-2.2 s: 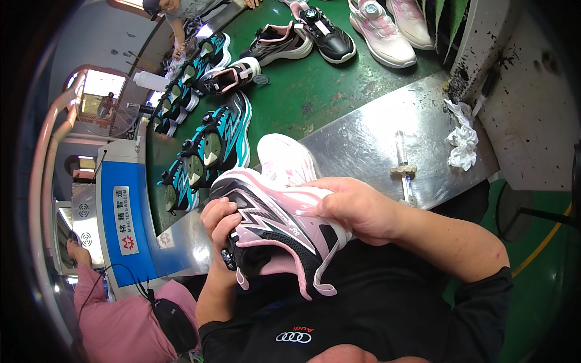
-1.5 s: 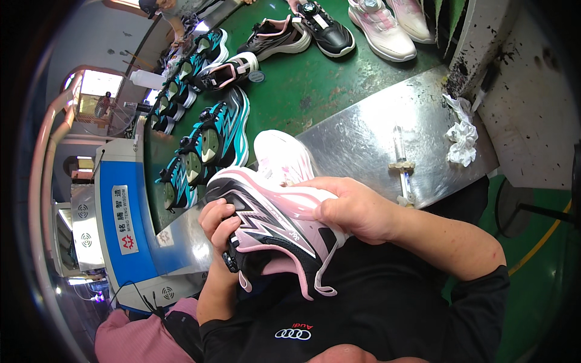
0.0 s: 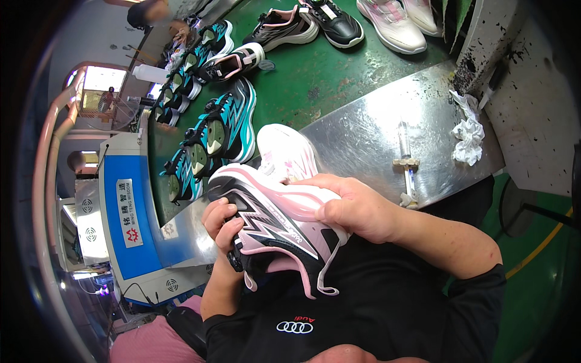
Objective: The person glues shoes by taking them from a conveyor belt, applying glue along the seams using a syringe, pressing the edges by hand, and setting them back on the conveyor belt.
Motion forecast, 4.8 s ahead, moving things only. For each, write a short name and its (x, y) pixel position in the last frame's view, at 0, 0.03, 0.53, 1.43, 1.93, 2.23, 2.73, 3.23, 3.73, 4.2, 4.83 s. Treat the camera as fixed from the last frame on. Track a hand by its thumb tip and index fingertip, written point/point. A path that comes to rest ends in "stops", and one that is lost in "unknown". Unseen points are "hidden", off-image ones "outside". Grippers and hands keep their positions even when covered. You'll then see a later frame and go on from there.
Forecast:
black and pink sneaker with lightning pattern: (278, 223) (278, 223) (278, 224) (276, 223) (299, 2) outside outside stops
white and pink sneaker with green heel: (287, 157) (287, 157) (287, 157) (287, 157) (287, 157) (287, 157) (287, 157) (282, 183) (250, 201) (245, 200) (233, 207)
clear glue syringe: (406, 162) (406, 162) (406, 162) (406, 162) (406, 162) (406, 162) (406, 162) (406, 162) (401, 167) (404, 195) (398, 196)
left hand: (267, 221)/(234, 224) (268, 221)/(234, 224) (269, 222)/(235, 223) (256, 231)/(232, 226) (272, 8)/outside outside (248, 150)/(244, 144) (268, 137)/(271, 134) (235, 164)/(257, 152) (233, 166)/(261, 149) (233, 177)/(254, 155)
right hand: (315, 213)/(288, 193) (316, 214)/(287, 194) (314, 218)/(288, 194) (327, 210)/(293, 182) (430, 225)/(411, 159) (434, 222)/(420, 168) (409, 213)/(413, 173) (402, 216)/(405, 153) (399, 219)/(400, 156) (392, 244)/(404, 186) (391, 246)/(400, 182)

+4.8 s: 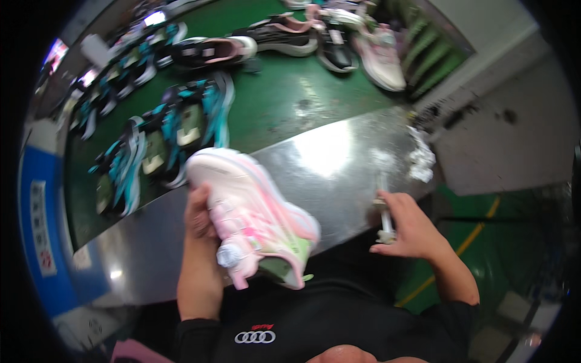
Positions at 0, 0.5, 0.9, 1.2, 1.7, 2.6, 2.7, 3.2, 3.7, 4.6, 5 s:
white and pink sneaker with green heel: (252, 218) (238, 237) (243, 245) (245, 246) (242, 247) (226, 231) (227, 229) (225, 224) (231, 221) (245, 221) (242, 230)
clear glue syringe: (383, 206) (372, 215) (315, 239) (308, 240) (301, 243) (315, 235) (317, 236) (316, 244) (327, 259) (352, 269) (354, 261)
left hand: (203, 186)/(224, 163) (221, 226)/(213, 175) (229, 248)/(217, 194) (234, 251)/(216, 198) (233, 251)/(212, 199) (207, 226)/(202, 178) (203, 219)/(202, 176) (193, 208)/(208, 175) (189, 197)/(208, 173) (183, 189)/(210, 173) (171, 200)/(196, 190)
right hand: (376, 251)/(382, 195) (480, 266)/(369, 193) (484, 259)/(283, 223) (477, 263)/(277, 224) (464, 278)/(278, 227) (435, 276)/(306, 218) (431, 277)/(311, 220) (414, 287)/(314, 233) (415, 303)/(324, 251) (425, 303)/(349, 265) (419, 298)/(348, 259)

